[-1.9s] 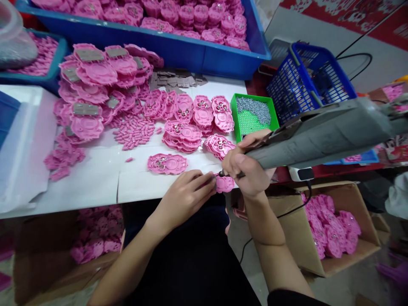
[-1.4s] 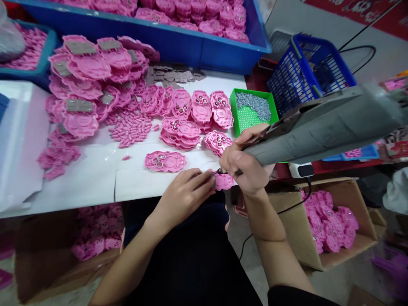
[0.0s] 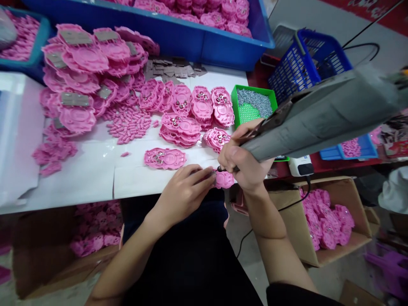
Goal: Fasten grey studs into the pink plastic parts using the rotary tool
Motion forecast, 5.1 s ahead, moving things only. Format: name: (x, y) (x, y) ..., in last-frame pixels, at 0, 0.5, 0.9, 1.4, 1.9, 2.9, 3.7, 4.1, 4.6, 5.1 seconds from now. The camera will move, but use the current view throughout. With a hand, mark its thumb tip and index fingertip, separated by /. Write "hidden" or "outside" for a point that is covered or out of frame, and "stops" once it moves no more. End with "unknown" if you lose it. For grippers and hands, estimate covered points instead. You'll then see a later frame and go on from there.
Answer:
grey rotary tool: (312, 119) (301, 118) (364, 145) outside (375, 91) (373, 92) outside (357, 181) (339, 178) (326, 180)
right hand: (224, 144)/(239, 138) (218, 143)/(228, 139) (293, 135)/(313, 128) (327, 117)/(341, 113) (309, 101)/(319, 97) (306, 102)/(315, 99) (324, 106)/(335, 104) (243, 179)/(257, 171) (237, 178)/(251, 169) (234, 177)/(247, 166)

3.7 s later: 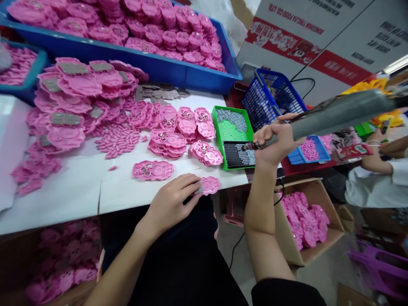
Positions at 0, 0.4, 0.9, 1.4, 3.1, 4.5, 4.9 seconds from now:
grey rotary tool: (322, 122) (283, 168) (276, 168) (269, 170) (272, 162) (257, 156) (343, 146)
left hand: (200, 192)/(205, 186) (196, 191)/(204, 188) (197, 190)/(203, 188) (197, 189)/(203, 184) (201, 191)/(204, 185) (201, 192)/(204, 186) (189, 190)/(204, 186)
right hand: (273, 121)/(281, 119) (217, 177)/(228, 170) (214, 177)/(224, 169) (210, 176)/(222, 168) (211, 173)/(221, 164) (200, 176)/(206, 164) (281, 141)/(292, 137)

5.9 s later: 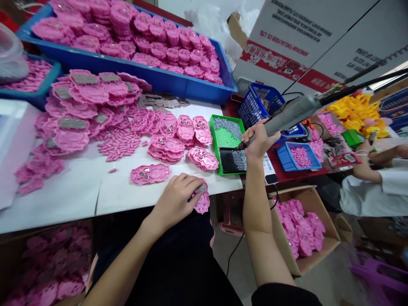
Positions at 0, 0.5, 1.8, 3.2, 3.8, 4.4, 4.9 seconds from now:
grey rotary tool: (285, 117) (292, 148) (283, 149) (285, 116) (287, 119) (289, 123) (289, 125)
left hand: (201, 191)/(204, 185) (202, 190)/(203, 183) (201, 190)/(204, 186) (201, 193)/(205, 190) (202, 192)/(206, 187) (234, 160)/(228, 153) (234, 160)/(233, 154)
right hand: (254, 123)/(258, 126) (241, 149)/(249, 145) (233, 151)/(241, 146) (255, 122)/(261, 120) (258, 123)/(264, 121) (261, 125)/(266, 124) (262, 127)/(265, 126)

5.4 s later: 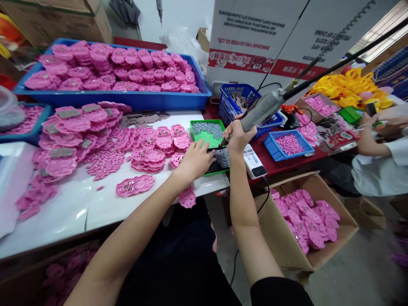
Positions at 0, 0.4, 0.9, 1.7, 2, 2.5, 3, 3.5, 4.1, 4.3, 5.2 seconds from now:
grey rotary tool: (258, 111) (292, 116) (253, 134) (215, 139) (206, 138) (192, 132) (188, 132) (241, 121) (265, 127) (266, 132) (269, 139)
pink plastic part with grey plate: (187, 196) (187, 196) (187, 196) (183, 190) (186, 190) (187, 190) (187, 189) (186, 190) (186, 188) (188, 182) (76, 112)
left hand: (215, 158)/(215, 153) (212, 159)/(213, 154) (191, 180)/(193, 181) (186, 187)/(180, 170) (182, 186)/(180, 170) (181, 185)/(179, 168) (182, 184)/(179, 172) (183, 185)/(183, 175) (184, 189)/(186, 177) (202, 195)/(193, 175) (88, 111)/(90, 109)
right hand: (234, 119)/(238, 118) (246, 122)/(252, 118) (206, 143)/(216, 140) (179, 151)/(189, 146) (170, 153)/(180, 147) (159, 150)/(172, 146) (156, 155)/(166, 148) (208, 130)/(218, 124) (229, 137)/(235, 133) (228, 140)/(235, 135) (231, 144)/(238, 138)

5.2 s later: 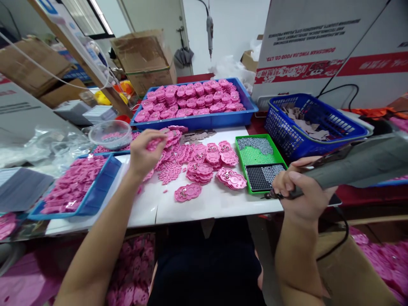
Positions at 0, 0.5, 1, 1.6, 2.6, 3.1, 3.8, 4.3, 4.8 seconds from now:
grey rotary tool: (347, 168) (357, 162) (352, 157) (352, 156) (321, 128) (329, 134) (341, 141) stops
pink plastic part with grey plate: (159, 140) (166, 129) hidden hidden hidden hidden hidden hidden hidden
pink plastic part with metal contacts: (212, 152) (212, 152) (212, 153) (210, 153) (216, 200) stops
left hand: (165, 139)/(166, 137) (164, 129)/(170, 126) (216, 164)/(214, 141) (213, 163)/(216, 138) (182, 199)/(189, 188) (188, 151)/(190, 148) (205, 138)/(201, 131) (204, 142)/(202, 133) (201, 140)/(205, 132)
right hand: (289, 170)/(297, 164) (294, 167)/(305, 158) (287, 165)/(295, 158) (293, 164)/(302, 158) (280, 134)/(289, 134) unknown

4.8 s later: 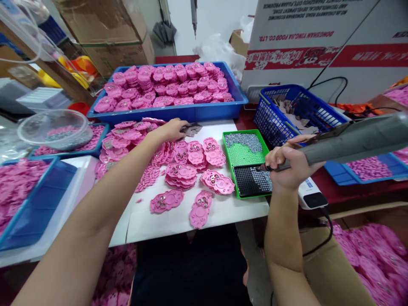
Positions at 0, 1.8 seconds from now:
grey rotary tool: (347, 144) (300, 157)
small grey plate: (186, 129) (118, 193)
bunch of grey plates: (189, 130) (120, 196)
left hand: (185, 135)/(189, 125) (119, 188)/(127, 180)
right hand: (282, 148)/(293, 142) (341, 152)/(289, 141)

